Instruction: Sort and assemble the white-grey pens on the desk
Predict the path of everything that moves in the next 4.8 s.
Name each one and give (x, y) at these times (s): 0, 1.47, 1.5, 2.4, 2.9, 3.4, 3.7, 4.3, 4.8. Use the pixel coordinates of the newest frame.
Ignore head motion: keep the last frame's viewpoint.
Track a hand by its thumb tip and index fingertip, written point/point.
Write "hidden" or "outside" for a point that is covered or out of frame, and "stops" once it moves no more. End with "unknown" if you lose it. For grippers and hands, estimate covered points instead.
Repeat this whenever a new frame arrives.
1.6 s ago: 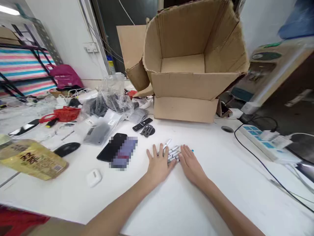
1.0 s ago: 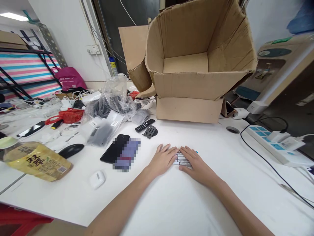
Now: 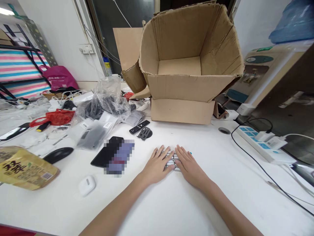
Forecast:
bunch of white-grey pens: (172, 161) (176, 155) (176, 155) (173, 155) (174, 154) (175, 163) (174, 164) (171, 161) (176, 158)
left hand: (174, 167)/(175, 152) (172, 161)/(175, 151) (172, 161)/(175, 151) (176, 167)/(177, 161) (174, 161)/(170, 151) (168, 164)/(174, 158) (172, 161)/(175, 151) (176, 172)/(173, 150) (165, 147)/(166, 141)
right hand: (177, 161)/(174, 149) (178, 162)/(177, 147) (178, 163)/(177, 147) (184, 166)/(186, 167) (181, 160)/(185, 168) (175, 170)/(171, 155) (170, 170)/(173, 153) (176, 166)/(171, 152) (194, 147)/(187, 142)

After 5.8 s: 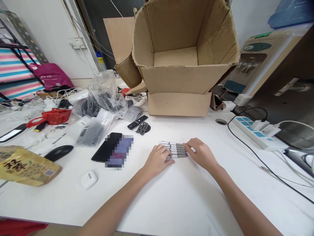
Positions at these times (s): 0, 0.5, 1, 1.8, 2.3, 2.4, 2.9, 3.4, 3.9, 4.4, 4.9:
white-grey pen: hidden hidden (172, 152) (171, 151) (171, 151) (172, 152) (167, 152) (161, 148) (165, 148) (167, 152) (159, 146)
grey pen tip section: hidden hidden hidden hidden hidden hidden (182, 151) (192, 139) (180, 145) hidden hidden
left hand: (173, 161)/(171, 157) (167, 152)/(171, 149) (170, 154)/(167, 154) (169, 154)/(167, 154) (168, 152)/(166, 152) (168, 153)/(166, 153) (169, 153)/(163, 155) (164, 147)/(160, 153) (166, 149)/(162, 154) (170, 153)/(166, 156) (162, 144)/(159, 153)
right hand: (185, 145)/(187, 152) (178, 153)/(174, 157) (175, 156)/(174, 161) (178, 150)/(173, 142) (177, 151)/(176, 136) (180, 148)/(177, 136) (180, 148)/(178, 137) (192, 139)/(193, 136) (184, 143)/(182, 148) (178, 148)/(180, 158) (182, 144)/(182, 149)

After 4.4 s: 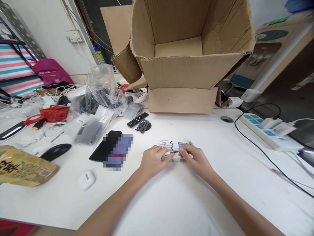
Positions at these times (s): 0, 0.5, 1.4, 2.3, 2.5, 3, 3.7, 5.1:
white-grey pen: (169, 153) (160, 146) stops
thin black pen refill: (175, 151) (175, 145) stops
left hand: (172, 154)/(167, 156) (163, 144)/(160, 153) (158, 139)/(160, 152) (162, 142)/(157, 152) stops
right hand: (180, 148)/(182, 159) (185, 144)/(184, 149) (183, 147)/(183, 148) (183, 146)/(184, 151) (184, 146)/(183, 148) (184, 146)/(184, 151) (187, 143)/(190, 156) (185, 145)/(185, 148)

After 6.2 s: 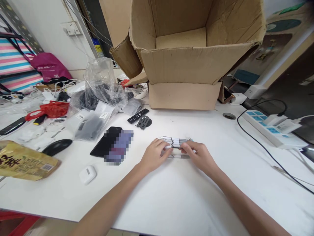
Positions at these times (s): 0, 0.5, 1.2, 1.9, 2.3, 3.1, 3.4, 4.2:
white-grey pen: (167, 147) (158, 141) (160, 142) (164, 143) (165, 144) (173, 147) (175, 149) (174, 150)
grey pen tip section: hidden (192, 140) (193, 136) (192, 136) (191, 138) (183, 146) (183, 149) (182, 151)
thin black pen refill: (176, 147) (167, 135) (169, 137) (175, 139) (176, 140) hidden hidden hidden
left hand: (171, 149)/(171, 148) (164, 141)/(166, 138) (166, 142)/(167, 140) (168, 145)/(169, 141) (168, 146)/(170, 142) (169, 150)/(173, 146) (169, 150)/(173, 149) (165, 150)/(170, 151)
right hand: (184, 143)/(181, 153) (192, 144)/(194, 141) (195, 139)/(195, 140) (191, 137)/(189, 137) (190, 138)/(188, 138) (182, 146)/(181, 149) (183, 143)/(193, 161) (178, 151)/(183, 156)

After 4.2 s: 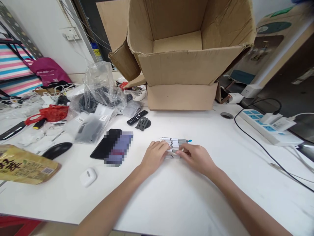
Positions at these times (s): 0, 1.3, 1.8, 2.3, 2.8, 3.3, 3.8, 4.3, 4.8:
white-grey pen: (173, 151) (173, 148) (165, 146) (202, 140) (204, 151) (205, 150) (205, 151) (203, 151) (206, 149)
grey pen tip section: (181, 151) (177, 148) (160, 133) (194, 148) (198, 160) (198, 159) (199, 160) (197, 160) (200, 158)
left hand: (164, 150)/(169, 151) (168, 149)/(169, 148) (166, 139)/(168, 147) (167, 145)/(165, 156) (168, 149)/(166, 159) stops
right hand: (177, 151)/(182, 156) (181, 144)/(183, 157) (174, 154)/(171, 141) (205, 129)/(199, 128) (212, 133)/(216, 143) (212, 133)/(216, 142) (211, 134)/(215, 142) (211, 134)/(215, 143) (214, 132)/(218, 142)

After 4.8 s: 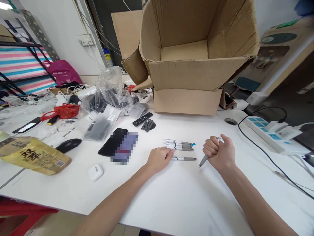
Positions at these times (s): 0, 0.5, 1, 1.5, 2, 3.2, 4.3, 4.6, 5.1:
white-grey pen: (210, 152) (211, 152) (210, 154) (194, 150) (177, 151) (158, 138) stops
white-grey pen: (180, 159) (180, 159) (180, 159) (180, 159) (180, 159) (177, 154) stops
grey pen tip section: (203, 161) (204, 160) (203, 163) hidden hidden (162, 132) stops
left hand: (173, 151)/(169, 161) (175, 154)/(173, 155) (173, 151)/(172, 143) (177, 154)/(176, 150) (177, 156)/(178, 150) (167, 144)/(165, 142) (170, 154)/(176, 154) (174, 154)/(173, 157) (173, 152)/(171, 160)
right hand: (218, 136)/(221, 146) (222, 135)/(224, 145) (217, 135)/(220, 146) (189, 148)/(190, 155) (184, 155)/(178, 154) (184, 155)/(182, 157) (183, 156)/(180, 158) (182, 156)/(181, 160) (185, 154)/(180, 155)

